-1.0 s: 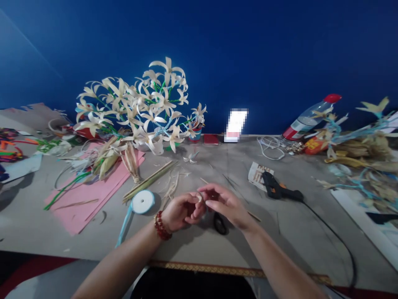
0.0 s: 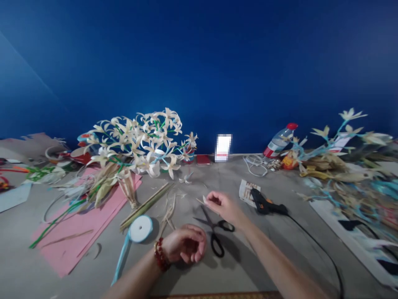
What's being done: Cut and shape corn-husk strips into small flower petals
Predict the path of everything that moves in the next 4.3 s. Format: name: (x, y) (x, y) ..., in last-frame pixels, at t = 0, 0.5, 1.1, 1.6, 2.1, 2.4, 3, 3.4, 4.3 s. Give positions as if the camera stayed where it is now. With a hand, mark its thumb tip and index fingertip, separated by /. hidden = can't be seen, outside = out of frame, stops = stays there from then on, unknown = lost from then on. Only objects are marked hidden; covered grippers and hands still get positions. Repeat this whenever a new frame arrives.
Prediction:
small curled corn-husk petal: (205, 199) (196, 182) (185, 181) hidden hidden hidden hidden hidden hidden
bunch of thin corn-husk scraps: (168, 216) (168, 216) (168, 216) (168, 216) (161, 223) (163, 233) (166, 225) (165, 229) (173, 221)
left hand: (201, 239)/(200, 248) (202, 236)/(202, 245) (197, 246)/(202, 256) (205, 278)/(211, 285) (133, 198)/(136, 209) (153, 244)/(149, 244) (159, 242)/(157, 250) (153, 230)/(156, 231) (177, 242)/(180, 225)
right hand: (204, 199)/(206, 203) (199, 184)/(201, 184) (186, 195)/(184, 196) (186, 202)/(183, 199) (174, 223)/(168, 221) (184, 224)/(182, 224) (188, 233)/(181, 226) (196, 237)/(190, 234) (200, 241)/(193, 241)

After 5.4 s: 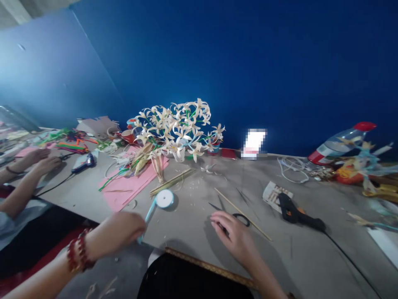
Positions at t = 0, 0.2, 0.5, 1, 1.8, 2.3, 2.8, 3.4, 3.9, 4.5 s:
long corn-husk strip: (119, 190) (119, 190) (119, 190) (125, 194) (210, 206) (211, 208) (210, 217) (215, 211) (202, 205) (201, 193)
right hand: (217, 223)/(211, 222) (218, 226)/(211, 224) (227, 229)/(222, 227) (219, 222)/(214, 221) (216, 215)/(214, 226) (218, 220)/(216, 217) (218, 211)/(219, 214) (218, 212)/(220, 214) (212, 213)/(215, 220) (213, 212)/(211, 216)

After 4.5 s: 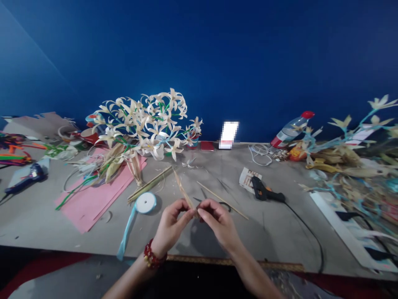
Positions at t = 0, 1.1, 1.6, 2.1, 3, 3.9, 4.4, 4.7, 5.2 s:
thin wooden stick: (222, 200) (222, 200) (222, 200) (222, 200) (222, 200) (222, 200) (200, 206) (202, 208) (214, 209)
long corn-husk strip: (185, 193) (200, 193) (215, 213) (221, 189) (207, 193) (212, 195) (213, 195) (206, 200) (209, 206)
left hand: (194, 209)/(193, 214) (194, 212)/(194, 218) (171, 202)/(171, 207) (126, 235)/(124, 231) (195, 208)/(193, 218) (195, 208)/(194, 218) (198, 211)/(200, 216) (199, 212)/(199, 220) (194, 210)/(193, 218)
right hand: (198, 209)/(198, 212) (202, 212)/(203, 214) (214, 208)/(217, 211) (214, 203)/(216, 206) (210, 212)/(210, 209) (224, 194)/(222, 195) (202, 208)/(203, 218) (203, 209)/(205, 222) (217, 206)/(212, 220)

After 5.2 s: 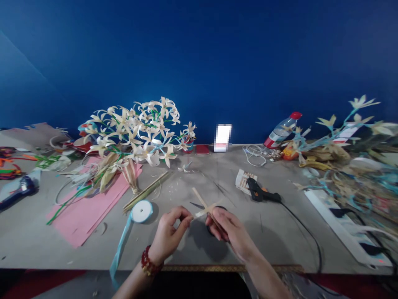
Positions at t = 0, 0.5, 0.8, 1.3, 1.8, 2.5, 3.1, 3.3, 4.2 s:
thin wooden stick: (210, 214) (199, 221) (222, 227) (196, 220) (208, 218) (222, 225) (204, 219) (210, 215) (197, 214)
long corn-husk strip: (204, 212) (202, 217) (208, 222) (199, 209) (203, 215) (205, 220) (197, 228) (195, 218) (196, 205)
left hand: (190, 217)/(189, 225) (193, 223)/(195, 228) (194, 223)/(195, 230) (193, 224)/(195, 230) (192, 221)/(193, 229) (188, 221)/(188, 228) (191, 227)/(192, 233) (190, 217)/(191, 215) (193, 220)/(197, 221)
right hand: (212, 211)/(208, 226) (201, 218)/(202, 236) (221, 216)/(223, 237) (199, 221)/(203, 238) (210, 211)/(205, 229) (221, 215)/(224, 236) (201, 228)/(204, 229) (199, 216)/(201, 220) (197, 219)/(193, 225)

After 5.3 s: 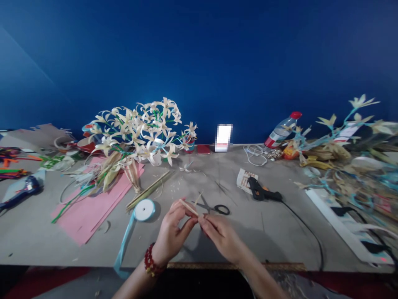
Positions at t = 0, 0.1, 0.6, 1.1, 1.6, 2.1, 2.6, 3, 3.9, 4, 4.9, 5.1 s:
thin wooden stick: (198, 214) (198, 216) (197, 217) (213, 207) (198, 225) (217, 212) (205, 215) (212, 211) (193, 212) (192, 214) (255, 216) (237, 204)
long corn-husk strip: (198, 201) (197, 202) (194, 200) (195, 199) (195, 207) (200, 210) (195, 219) (201, 226) (201, 206) (202, 209) (189, 211) (190, 204)
left hand: (197, 217)/(197, 221) (196, 218)/(197, 221) (196, 220)/(195, 223) (192, 215)/(191, 220) (195, 224)/(196, 228) (195, 214)/(195, 216) (191, 215)/(195, 217) (195, 226)/(193, 229) (191, 216)/(191, 220) (190, 218)/(190, 223) (181, 215)/(180, 218) (183, 209)/(182, 210)
right hand: (200, 219)/(209, 236) (199, 219)/(208, 238) (199, 217)/(208, 239) (217, 211)/(224, 235) (203, 223)/(220, 245) (200, 222)/(202, 213) (202, 228)/(204, 233) (206, 222)/(209, 225) (195, 219)/(192, 229) (195, 218)/(196, 236) (251, 205)/(248, 226) (241, 207)/(236, 206)

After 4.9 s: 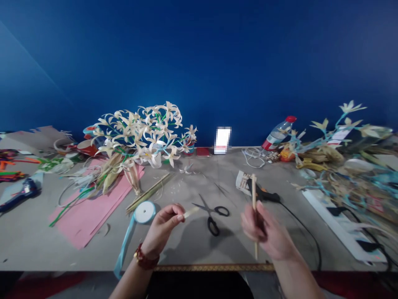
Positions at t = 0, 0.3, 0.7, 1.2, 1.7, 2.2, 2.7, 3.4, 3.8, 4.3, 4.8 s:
black-handled scissors: (211, 213) (211, 213) (211, 213) (213, 219) (216, 222) (194, 211) (194, 203) (194, 204) (196, 206) stops
thin wooden stick: (255, 216) (237, 205) (231, 196) stops
long corn-husk strip: (191, 212) (192, 204) (203, 201) (193, 198) (188, 188) (180, 186) (181, 188) (180, 188) (180, 188) (182, 189) (186, 193)
left hand: (182, 215)/(181, 219) (184, 210)/(184, 211) (198, 207)/(197, 207) (192, 203)/(190, 205) (189, 193)/(187, 195) (182, 189)/(179, 191) (184, 191)/(180, 194) (184, 191)/(181, 195) (183, 191)/(181, 195) (187, 195)/(186, 197) (190, 200)/(188, 203)
right hand: (251, 205)/(248, 226) (240, 209)/(236, 207) (206, 207)/(204, 208) (212, 214)/(214, 210) (224, 219)/(222, 219) (196, 212)/(199, 212) (197, 215)/(201, 214) (195, 215)/(202, 217) (193, 217)/(204, 217) (200, 216)/(205, 216) (199, 218)/(207, 217)

